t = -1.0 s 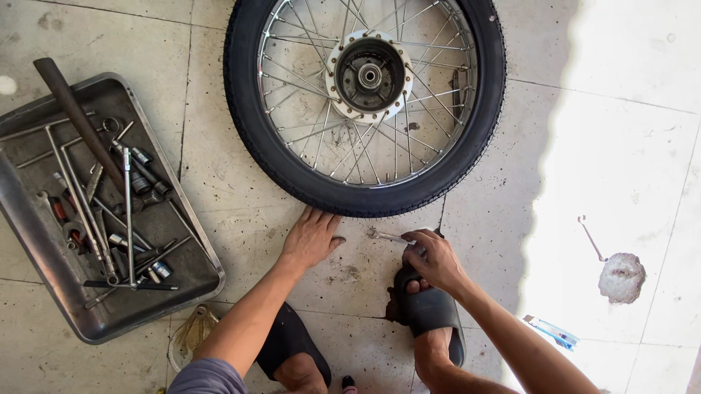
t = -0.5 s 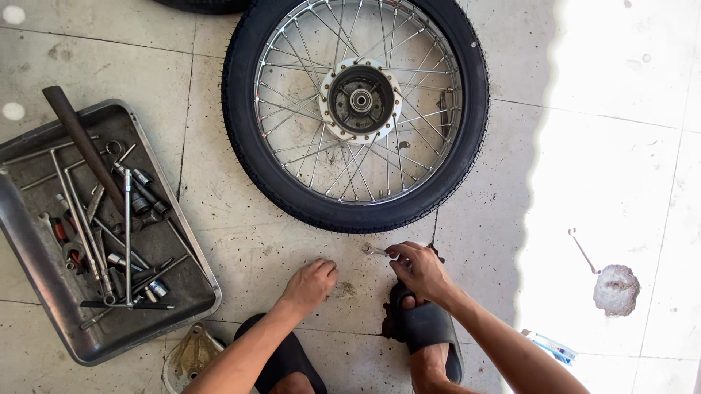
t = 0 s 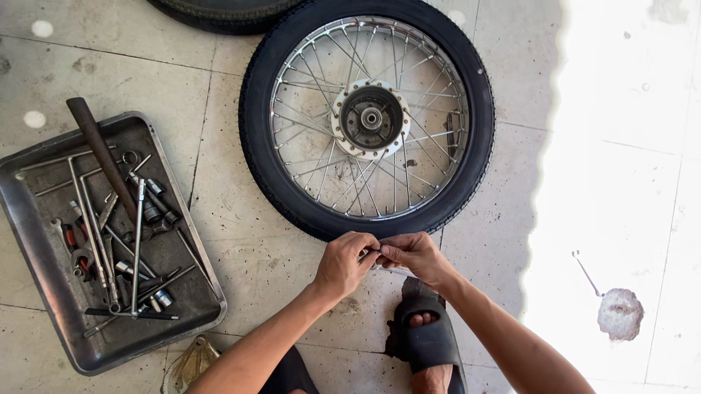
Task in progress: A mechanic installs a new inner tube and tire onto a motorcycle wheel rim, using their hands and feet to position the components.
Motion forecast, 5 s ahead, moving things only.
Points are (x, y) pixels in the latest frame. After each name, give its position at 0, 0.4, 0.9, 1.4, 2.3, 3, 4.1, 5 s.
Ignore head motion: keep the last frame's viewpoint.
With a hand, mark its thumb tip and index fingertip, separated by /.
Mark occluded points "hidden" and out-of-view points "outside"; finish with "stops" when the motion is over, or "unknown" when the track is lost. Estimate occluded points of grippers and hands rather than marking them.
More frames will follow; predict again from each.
small metal valve nut: (377, 252) hidden hidden hidden (371, 233) (375, 232) (363, 237) (371, 236)
left hand: (377, 257)/(376, 255) (358, 260)/(360, 225) (357, 259)/(359, 223) (350, 259)/(353, 225) (339, 277)/(345, 238) (338, 278)/(345, 241) (327, 280)/(333, 245) (329, 279)/(334, 245)
right hand: (380, 254)/(375, 250) (385, 216)/(388, 216) (384, 209)/(395, 214) (389, 210)/(387, 211) (376, 237)/(374, 235) (383, 238)/(377, 233) (376, 237)/(354, 227) (373, 239)/(365, 236)

